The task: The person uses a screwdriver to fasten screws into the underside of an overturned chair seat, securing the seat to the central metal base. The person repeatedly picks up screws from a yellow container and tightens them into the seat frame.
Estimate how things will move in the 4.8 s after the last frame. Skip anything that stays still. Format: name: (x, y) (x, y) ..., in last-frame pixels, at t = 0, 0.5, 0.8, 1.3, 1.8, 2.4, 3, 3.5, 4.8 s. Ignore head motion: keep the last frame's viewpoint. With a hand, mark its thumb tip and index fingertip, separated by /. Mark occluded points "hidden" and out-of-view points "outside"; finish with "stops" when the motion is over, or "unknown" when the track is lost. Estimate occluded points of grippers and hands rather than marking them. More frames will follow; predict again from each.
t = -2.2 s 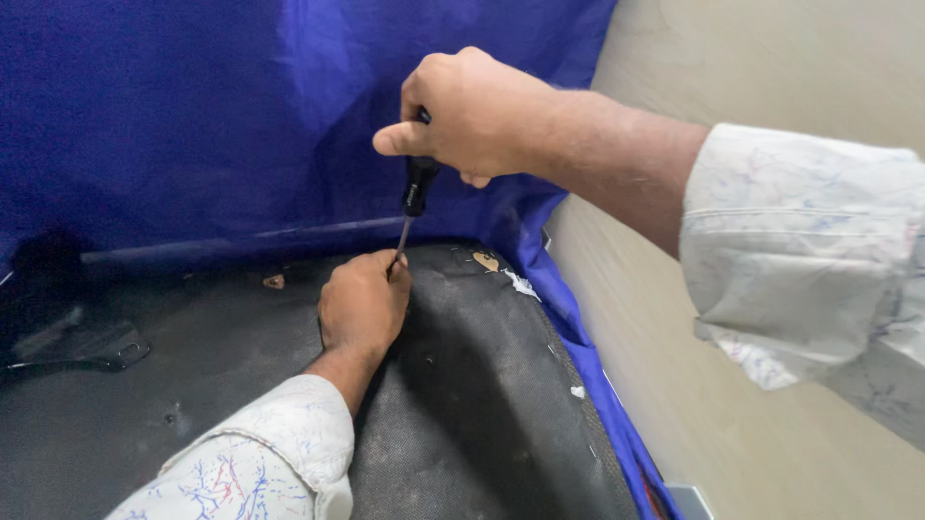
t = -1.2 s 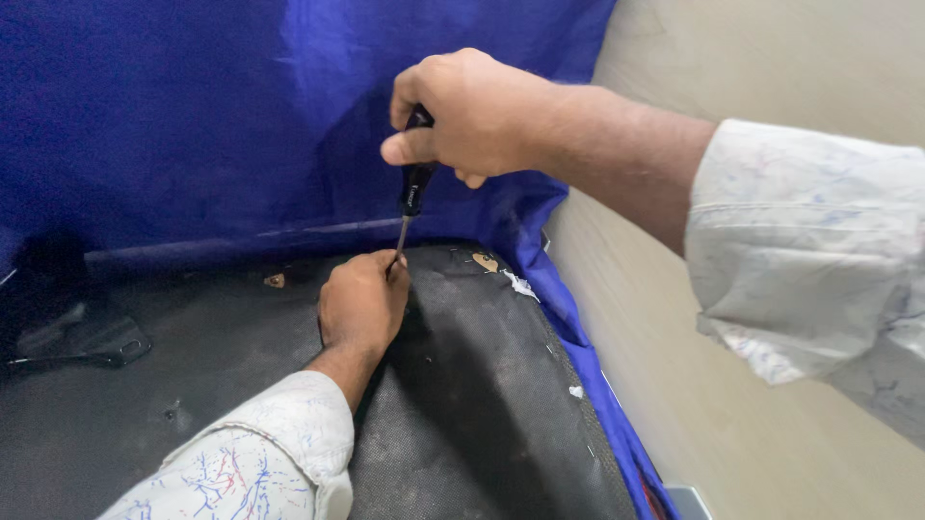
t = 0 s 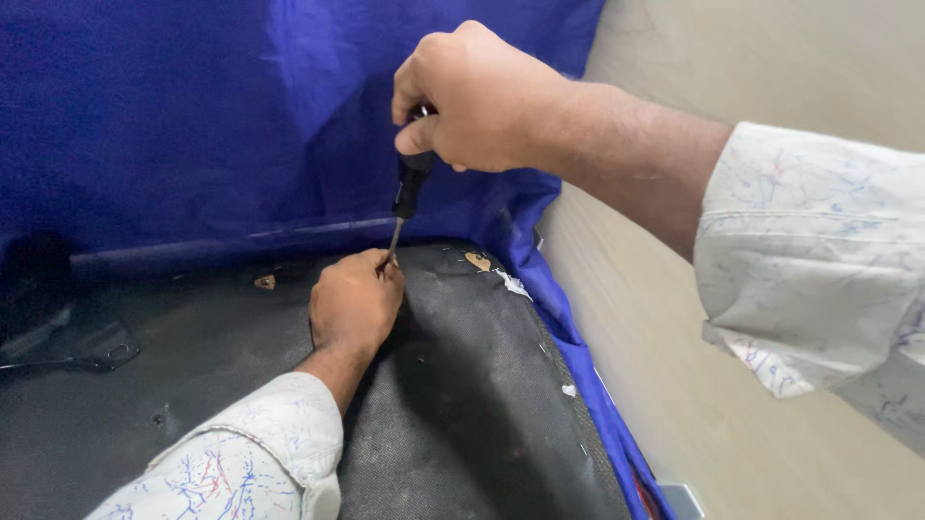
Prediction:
right hand: (408, 145)/(414, 127) (397, 123)/(430, 124) (403, 148)/(379, 120) (414, 148)/(399, 122) (400, 150)/(385, 126) (403, 162)/(421, 148) (382, 134)/(405, 127) (378, 137)/(399, 133) (382, 142)/(384, 120)

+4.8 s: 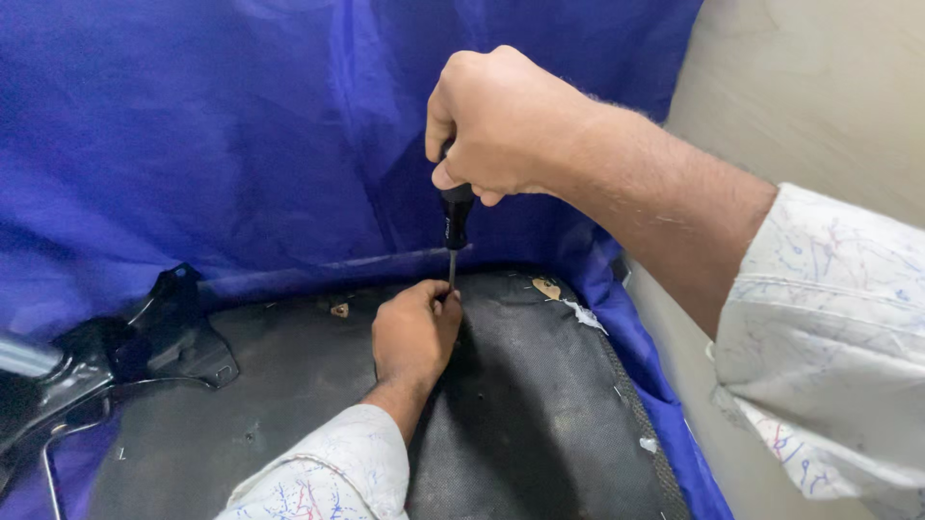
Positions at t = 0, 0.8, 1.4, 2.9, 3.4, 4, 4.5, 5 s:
black-handled screwdriver: (455, 228) (451, 220) (457, 220) (461, 213) (465, 230) (464, 267) (482, 212) hidden
left hand: (455, 294)/(447, 287) (451, 296)/(443, 288) (451, 292)/(444, 286) (510, 177)/(477, 168) (504, 193)/(483, 190) (521, 213)/(502, 211) (520, 192)/(501, 188) (518, 218)/(498, 214)
right hand: (446, 176)/(447, 154) (463, 186)/(442, 150) (458, 206)/(441, 170) (386, 181)/(430, 193) (396, 222)/(397, 231) (412, 193)/(427, 204) (429, 181)/(470, 186) (407, 187)/(436, 186)

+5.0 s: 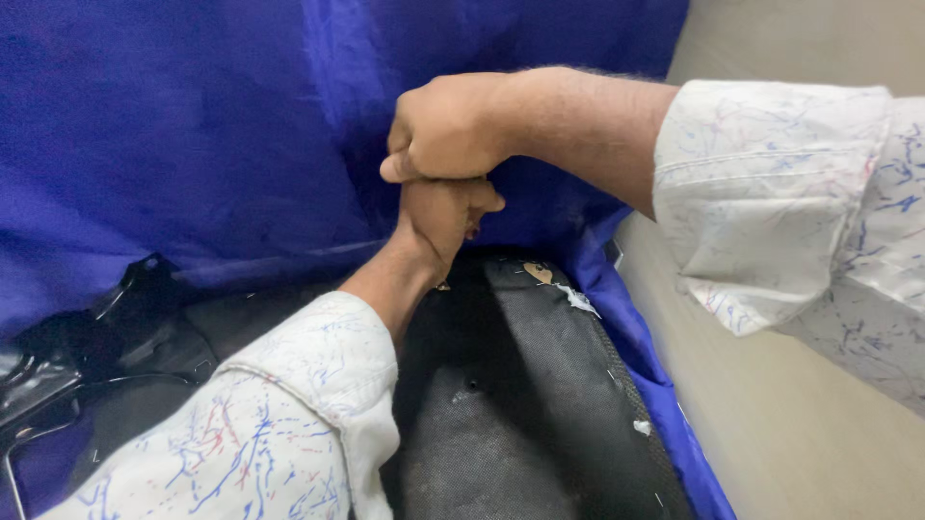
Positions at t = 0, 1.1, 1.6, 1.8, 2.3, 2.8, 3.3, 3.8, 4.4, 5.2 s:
black-handled screwdriver: hidden hidden hidden hidden (381, 413) outside outside outside outside outside
left hand: (498, 198)/(479, 195) (504, 191)/(481, 182) (504, 239)/(506, 223) (506, 271)/(504, 254) (404, 408)/(411, 383) outside outside outside outside/(89, 515) (99, 513)/(106, 490)
right hand: (388, 172)/(418, 172) (384, 184)/(390, 174) (404, 241)/(450, 233) (409, 254)/(451, 258) (320, 437)/(338, 367) outside outside outside outside outside

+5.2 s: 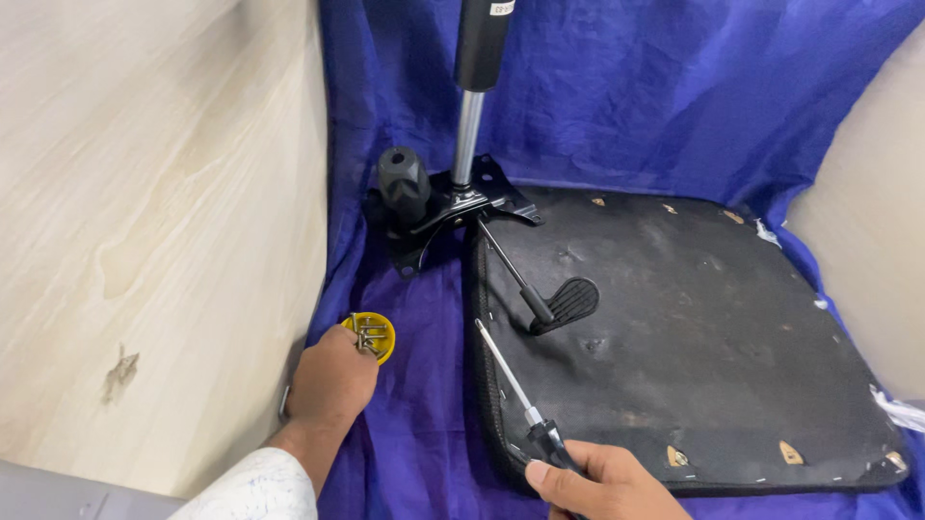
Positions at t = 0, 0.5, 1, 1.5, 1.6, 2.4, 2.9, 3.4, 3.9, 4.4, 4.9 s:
black-handled screwdriver: (546, 439) (584, 430) (659, 359) (738, 299) (736, 294) (738, 224) (858, 119) (888, 140) (921, 177) (878, 213) (873, 250)
black chair seat: (672, 335) (672, 335) (672, 335) (672, 335) (672, 335) (672, 335) (672, 335) (671, 333) (594, 308) (564, 329) (554, 326)
small metal screw: hidden (346, 331) (404, 286) (585, 220) (585, 218) (659, 175) (702, 150) hidden hidden hidden (732, 297)
left hand: (362, 350)/(350, 335) (345, 336)/(338, 328) (413, 293)/(397, 288) (595, 223)/(585, 215) (593, 218)/(583, 214) (592, 196)/(589, 199) (703, 147)/(700, 147) (656, 152)/(657, 147) (702, 227)/(702, 228) (739, 288)/(733, 294) (745, 303)/(746, 316)
right hand: (537, 471)/(556, 493) (571, 459)/(588, 483) (654, 382)/(677, 410) (744, 319)/(736, 334) (755, 319)/(729, 319) (760, 239)/(728, 220) (880, 121)/(865, 114) (917, 140)/(907, 126) outside (912, 217)/(890, 210) (904, 256)/(886, 251)

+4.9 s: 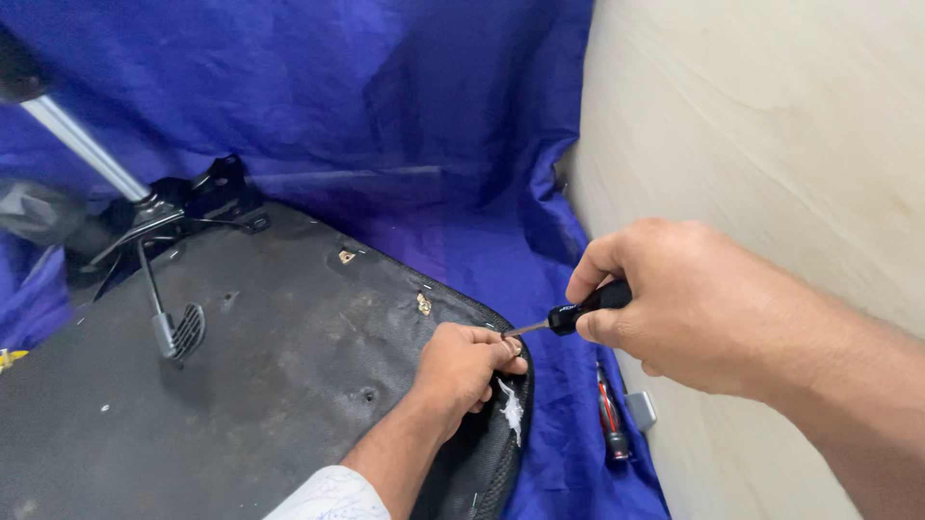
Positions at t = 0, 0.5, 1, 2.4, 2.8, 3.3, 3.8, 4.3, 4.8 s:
black-handled screwdriver: (567, 316) (579, 323) (579, 294) (542, 307) (532, 315) (537, 309) (528, 307) (534, 298) (527, 301)
small metal screw: (504, 337) (516, 350) (515, 349) (506, 353) stops
left hand: (513, 345)/(521, 358) (511, 344)/(522, 346) (509, 353)/(519, 347) (498, 351)/(512, 350) (496, 350)/(510, 348) (495, 349)/(509, 349) (497, 349)/(511, 351) (499, 351)/(512, 350) (498, 361)/(513, 351)
right hand: (591, 330)/(594, 313) (585, 341)/(585, 307) (576, 274)/(571, 233) (540, 274)/(567, 247) (547, 309)/(531, 273) (539, 300)/(543, 271) (551, 306)/(540, 274) (542, 287)/(540, 245) (509, 250)/(568, 262)

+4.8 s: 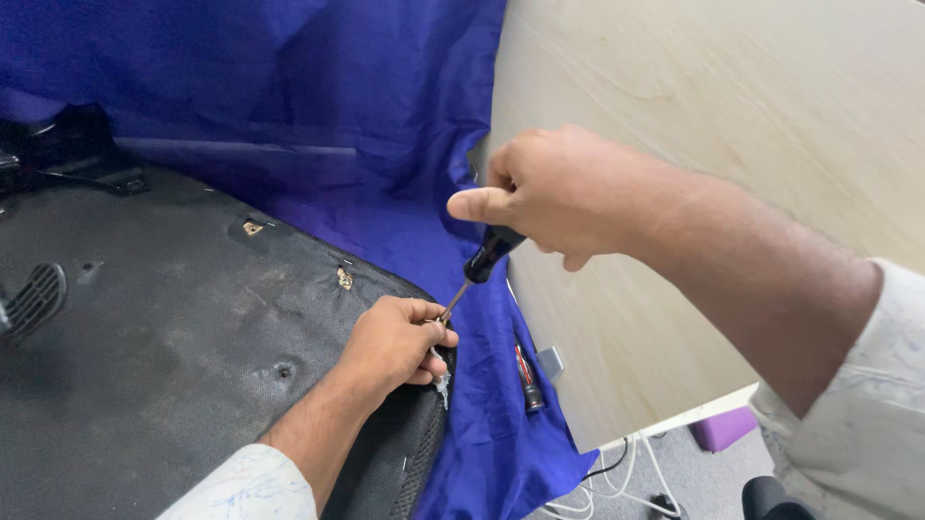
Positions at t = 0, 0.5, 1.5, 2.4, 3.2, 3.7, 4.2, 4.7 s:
left hand: (438, 330)/(450, 322) (436, 329)/(450, 324) (445, 330)/(454, 319) (449, 333)/(455, 322) (447, 325)/(453, 321) (452, 323)/(453, 327) (458, 320)/(455, 327) (463, 316)/(456, 327)
right hand: (469, 212)/(518, 227) (472, 156)/(529, 195) (512, 214)/(500, 189) (476, 163)/(522, 199) (489, 241)/(465, 206) (483, 224)/(513, 209) (477, 176)/(534, 222) (487, 200)/(523, 214)

